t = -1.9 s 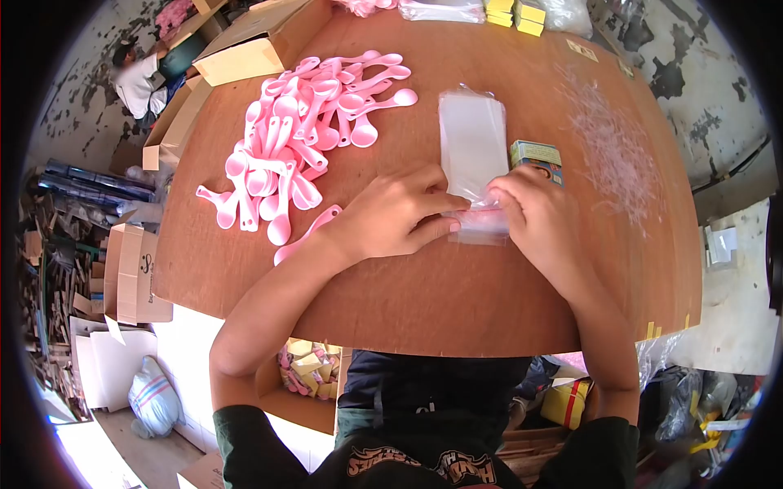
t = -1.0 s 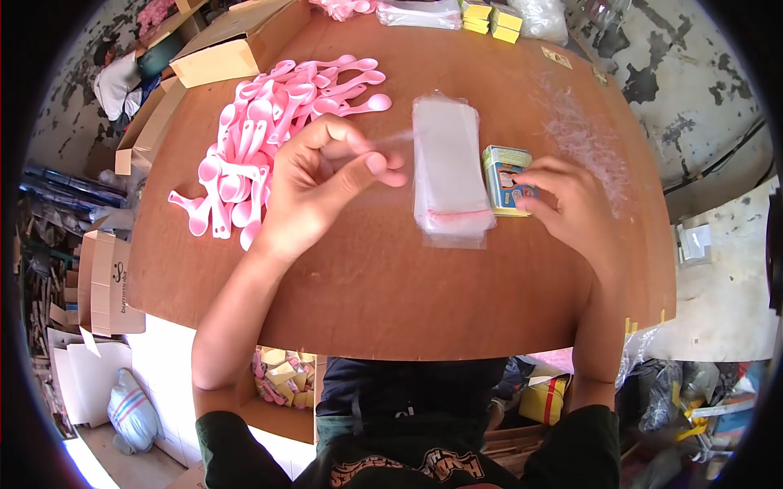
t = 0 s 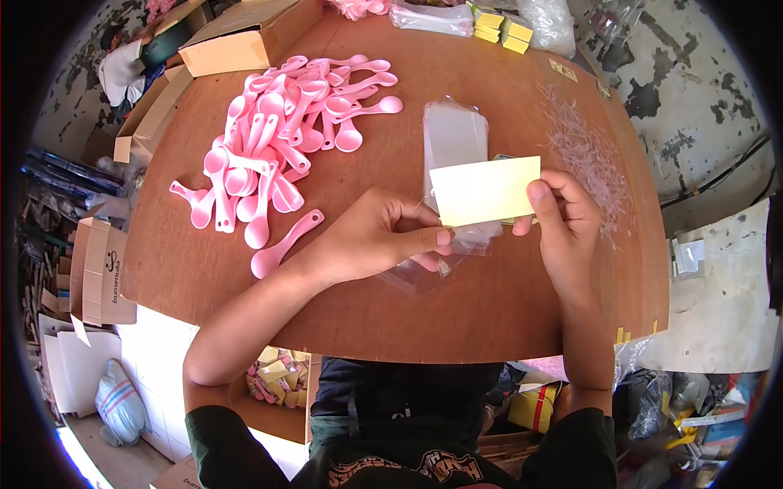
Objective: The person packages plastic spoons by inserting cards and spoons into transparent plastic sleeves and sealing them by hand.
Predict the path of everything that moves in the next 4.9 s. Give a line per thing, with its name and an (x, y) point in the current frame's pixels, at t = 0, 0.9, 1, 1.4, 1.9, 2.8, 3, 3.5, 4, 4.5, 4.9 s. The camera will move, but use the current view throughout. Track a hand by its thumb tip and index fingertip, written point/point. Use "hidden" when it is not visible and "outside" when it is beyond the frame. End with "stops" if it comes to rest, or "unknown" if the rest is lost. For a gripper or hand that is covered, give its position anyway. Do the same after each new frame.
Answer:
clear plastic sleeve: (428, 254) (433, 250) (445, 233) (445, 246) (424, 249) (451, 264) (454, 251) (419, 288) (413, 276) (428, 272) (431, 276)
yellow-backed printed card: (486, 191) (454, 243) (459, 225) (445, 249) (417, 258) (434, 271) (436, 272) (398, 308) (399, 294) (408, 290) (413, 293)
pink plastic spoon: (376, 109) (376, 109) (376, 109) (376, 109) (376, 109) (376, 109) (376, 109) (369, 109) (387, 122) (544, 166) (507, 197)
left hand: (448, 235)/(450, 237) (439, 257)/(437, 253) (445, 248)/(445, 246) (443, 261)/(440, 260) (445, 241)/(448, 230) (504, 247)/(510, 210) (470, 255)/(485, 200) (430, 307)/(464, 247) (430, 291)/(457, 223) (435, 280)/(457, 211) (439, 289)/(459, 214)
right hand: (535, 181)/(523, 175) (487, 217)/(482, 220) (498, 204)/(492, 205) (476, 220)/(473, 216) (458, 243)/(451, 232) (473, 255)/(466, 245) (484, 234)/(475, 219) (387, 114)/(386, 103) (383, 123)/(369, 85) (537, 154)/(565, 108) (518, 181)/(554, 142)

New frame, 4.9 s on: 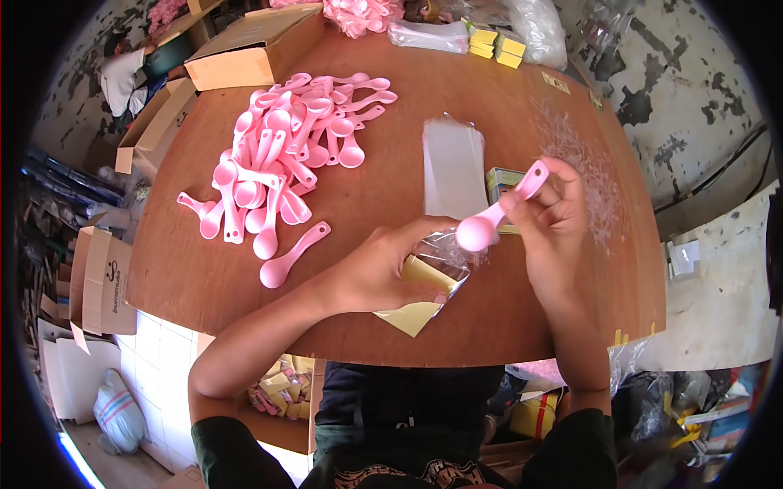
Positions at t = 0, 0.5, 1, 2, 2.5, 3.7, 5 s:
clear plastic sleeve: (433, 281) (424, 287) (427, 279) (429, 290) (430, 289) (429, 295) (432, 302)
yellow-backed printed card: (416, 298) (411, 304) (417, 302) (416, 310) (417, 308) (411, 314) (408, 322)
pink plastic spoon: (502, 207) (489, 215) (451, 246) (445, 270) (446, 273) (442, 281) (443, 295)
left hand: (441, 294)/(457, 223) (450, 278)/(459, 222) (453, 271)/(457, 223) (452, 285)/(471, 231) (452, 287)/(471, 237) (447, 295)/(470, 235) (444, 305)/(474, 250)
right hand: (511, 191)/(543, 154) (497, 201)/(529, 169) (468, 225)/(474, 211) (475, 238)/(478, 233) (488, 240)/(481, 233) (478, 240)/(482, 232) (494, 245)/(495, 238)

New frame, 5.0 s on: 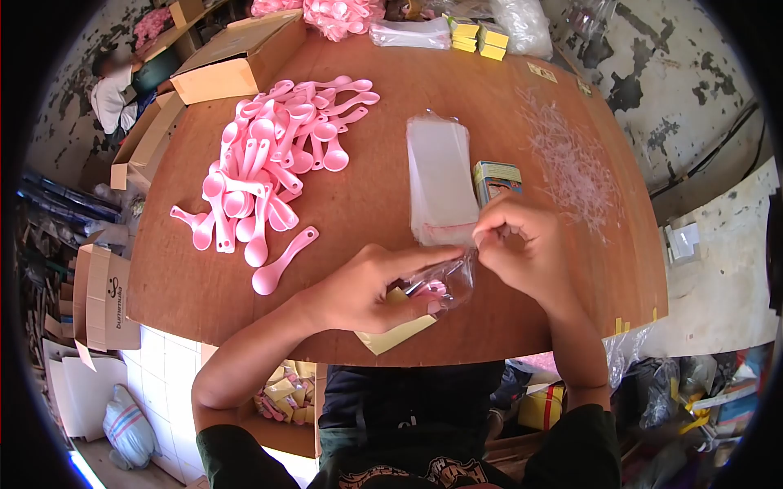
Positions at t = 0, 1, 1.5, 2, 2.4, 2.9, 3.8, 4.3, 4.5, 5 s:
clear plastic sleeve: (418, 301) (413, 291) (404, 307) (404, 318) (421, 287) (410, 256) (392, 304) (387, 294) (390, 291) (400, 292)
yellow-backed printed card: (395, 322) (396, 313) (387, 330) (388, 338) (392, 320) (394, 297) (386, 324) (383, 319) (385, 317) (394, 316)
pink plastic spoon: (427, 293) (422, 273) (420, 292) (426, 301) (417, 284) (410, 261) hidden hidden hidden hidden
thin adhesive backing strip: hidden hidden hidden hidden (465, 230) (472, 245) (482, 270) (449, 253) (453, 253) (536, 208)
left hand: (431, 303)/(458, 246) (428, 251)/(432, 247) (425, 262)/(437, 237) (424, 279)/(440, 247) (414, 255)/(423, 226) (402, 227)/(397, 191) (427, 277)/(437, 238) (407, 253)/(410, 245) (408, 249)/(410, 242) (428, 278)/(428, 249)
right hand: (480, 240)/(480, 233) (467, 233)/(466, 215) (448, 246)/(457, 236) (455, 249)/(460, 247) (504, 217)/(506, 210) (593, 167)/(592, 158) (429, 262)/(423, 245) (433, 267)/(425, 239) (467, 272)/(453, 234) (554, 209)/(550, 201)

